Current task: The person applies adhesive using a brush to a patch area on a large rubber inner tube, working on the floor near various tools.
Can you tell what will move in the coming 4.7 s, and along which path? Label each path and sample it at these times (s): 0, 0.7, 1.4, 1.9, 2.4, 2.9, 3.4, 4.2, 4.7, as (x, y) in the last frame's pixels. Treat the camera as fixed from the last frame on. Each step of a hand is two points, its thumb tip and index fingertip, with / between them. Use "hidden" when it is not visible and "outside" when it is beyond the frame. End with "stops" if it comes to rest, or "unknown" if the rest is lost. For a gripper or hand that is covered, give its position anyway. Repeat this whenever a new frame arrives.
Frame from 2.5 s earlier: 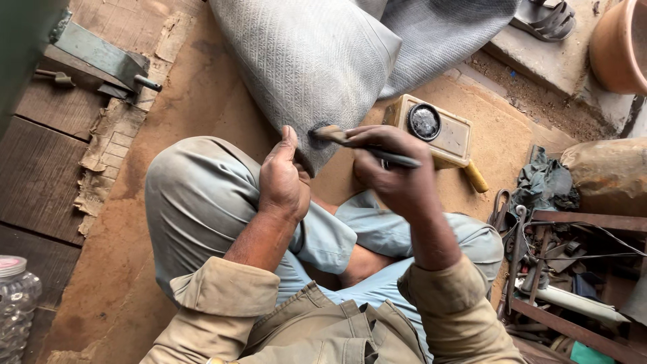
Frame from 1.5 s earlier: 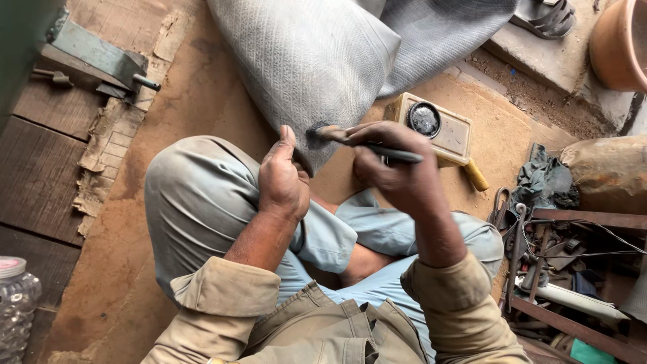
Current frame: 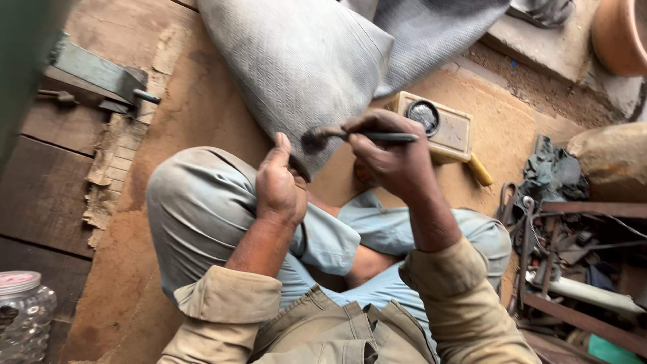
paint brush with dark handle: (360, 135) (350, 154) (448, 161) (350, 186) (369, 123) (360, 131) (354, 134) (425, 163) (469, 167)
large grey rubber inner tube: (315, 63) (316, 62) (313, 67) (316, 63) (306, 68) (306, 72) (306, 71) (311, 67) (316, 56)
left hand: (278, 133)/(293, 136) (277, 131)/(295, 134) (273, 134)/(291, 130) (290, 107)/(300, 118) (282, 118)/(302, 114) (279, 122)/(300, 108) (275, 119)/(296, 104) (289, 118)/(301, 130) (286, 115)/(300, 118)
right hand: (349, 139)/(344, 133) (348, 157)/(344, 147) (433, 165)/(439, 150) (340, 187)/(345, 174) (361, 126)/(367, 119) (348, 134)/(353, 131) (352, 143)/(351, 137) (454, 159)/(443, 159) (467, 167)/(462, 158)

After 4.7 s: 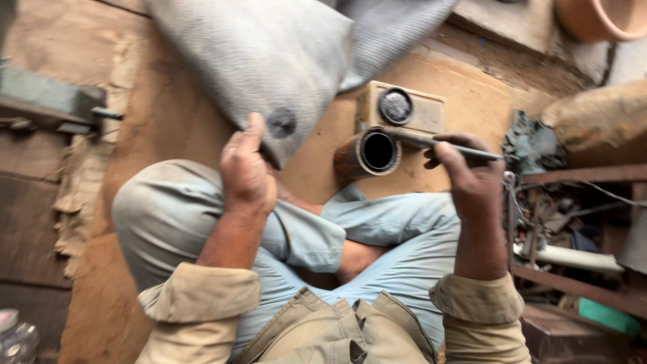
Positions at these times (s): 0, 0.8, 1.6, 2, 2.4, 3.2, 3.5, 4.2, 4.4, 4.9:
paint brush with dark handle: (441, 145) (393, 155) (445, 150) (439, 154) (436, 158) (441, 136) (355, 158) (329, 155) (342, 148) (338, 142)
large grey rubber inner tube: (273, 53) (285, 60) (280, 55) (288, 39) (290, 37) (281, 37) (275, 42) stops
left hand: (252, 116)/(267, 117) (252, 123)/(264, 109) (246, 119)/(263, 107) (246, 117)/(261, 107) (246, 116)/(261, 104) (256, 115)/(276, 111) (255, 119)/(276, 113) (257, 120)/(278, 125) stops
right hand: (438, 145)/(433, 137) (379, 155)/(387, 153) (465, 146)/(464, 149) (464, 151)/(458, 152) (464, 155)/(456, 153) (466, 143)/(451, 138) (362, 165)/(363, 150) (333, 162)/(334, 150) (337, 156)/(335, 146) (333, 151)/(333, 138)

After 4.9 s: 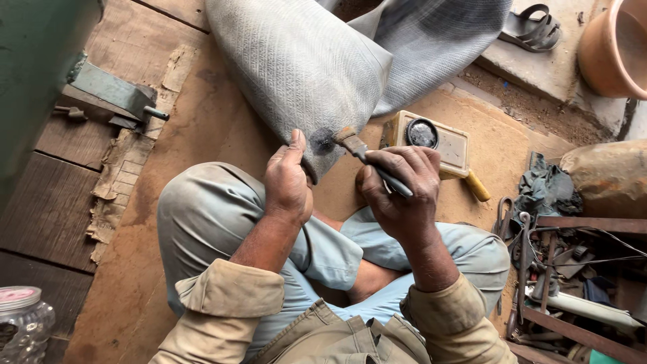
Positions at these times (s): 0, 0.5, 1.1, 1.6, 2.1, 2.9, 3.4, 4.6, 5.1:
paint brush with dark handle: (371, 161) (366, 162) (350, 166) (364, 153) (361, 155) (373, 149) (362, 166) (374, 150) (355, 155)
right hand: (365, 169)/(367, 157) (361, 171)/(363, 160) (356, 170)/(356, 161) (361, 163)/(362, 155) (364, 151)/(364, 145) (373, 150)/(368, 145) (368, 158)/(365, 150) (371, 147)/(365, 142) (363, 148)/(358, 141)

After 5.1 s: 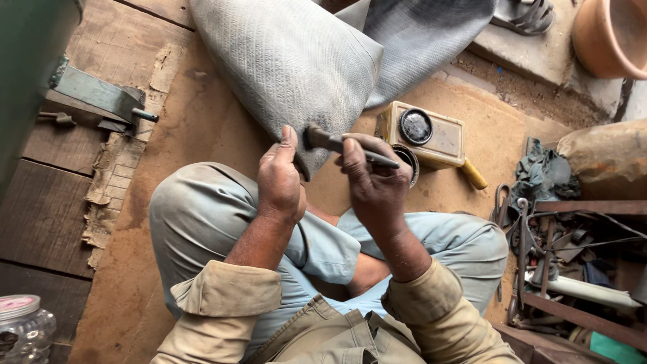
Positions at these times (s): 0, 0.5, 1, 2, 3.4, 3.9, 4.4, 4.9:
paint brush with dark handle: (350, 149) (362, 143) (351, 149) (359, 163) (368, 156) (370, 153) (362, 147) (373, 149)
left hand: (286, 130)/(307, 133) (283, 130)/(304, 129) (282, 128)/(305, 126) (280, 126)/(303, 127) stops
right hand: (357, 141)/(352, 135) (364, 143)/(357, 134) (355, 144)/(352, 133) (362, 159)/(359, 151) (373, 160)/(370, 153) (372, 162)/(363, 149) (373, 156)/(364, 142) (393, 151)/(383, 141)

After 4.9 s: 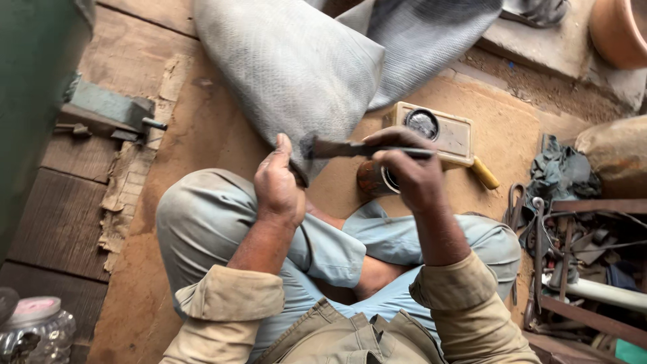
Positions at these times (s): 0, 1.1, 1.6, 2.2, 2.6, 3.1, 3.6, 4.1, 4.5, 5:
paint brush with dark handle: (368, 151) (411, 159) (423, 149) (391, 168) (371, 176) (459, 167) (554, 264) hidden hidden hidden
large grey rubber inner tube: (305, 67) (292, 87) (297, 75) (305, 64) (309, 68) (287, 64) (290, 66) (267, 58) (276, 67) (284, 72)
left hand: (278, 139)/(295, 132) (286, 132)/(293, 126) (281, 134)/(298, 129) (285, 137)/(306, 132) (283, 137)/(304, 133) (277, 132)/(293, 120) (303, 131)/(301, 102) (272, 125)/(284, 108) (267, 127)/(283, 114) (269, 128)/(284, 115)
right hand: (388, 152)/(377, 142) (430, 157)/(414, 147) (434, 156)/(420, 144) (379, 169)/(383, 158) (356, 171)/(359, 162) (452, 165)/(449, 155) (569, 262)/(566, 260) (555, 227)/(556, 228) (409, 137)/(433, 111) (418, 135)/(450, 110)

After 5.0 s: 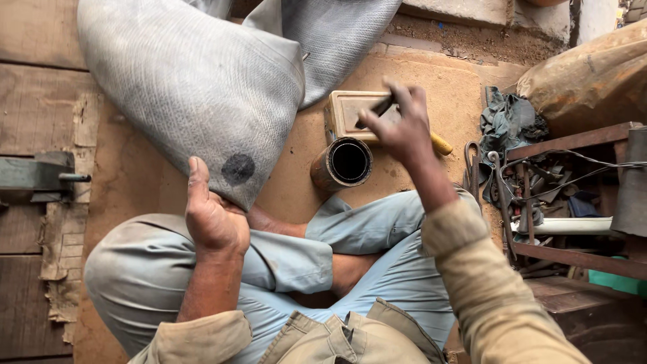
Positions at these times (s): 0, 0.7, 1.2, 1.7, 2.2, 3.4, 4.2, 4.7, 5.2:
round rusty adhesive tin: (343, 165) (343, 165) (343, 165) (343, 165) (343, 165) (394, 149) (541, 227) (560, 209) (582, 177)
round tin lid with black-coated underside: (376, 111) (347, 157) (347, 157) (347, 157) (347, 157) (389, 145) (539, 223) (560, 203) (586, 171)
left hand: (189, 163)/(210, 140) (188, 166)/(150, 168) (188, 164)/(158, 160) (186, 165)/(162, 155) (185, 165)/(179, 156) (414, 177)/(422, 108) (555, 266)/(562, 182) (484, 230)/(490, 193) (488, 221)/(494, 193)
right hand: (361, 120)/(386, 86) (368, 122)/(399, 64) (370, 86)/(391, 51) (345, 92)/(377, 50) (372, 144)/(396, 116) (565, 196)/(568, 191) (516, 231)/(610, 234) (534, 210)/(600, 211) (561, 171)/(593, 186)

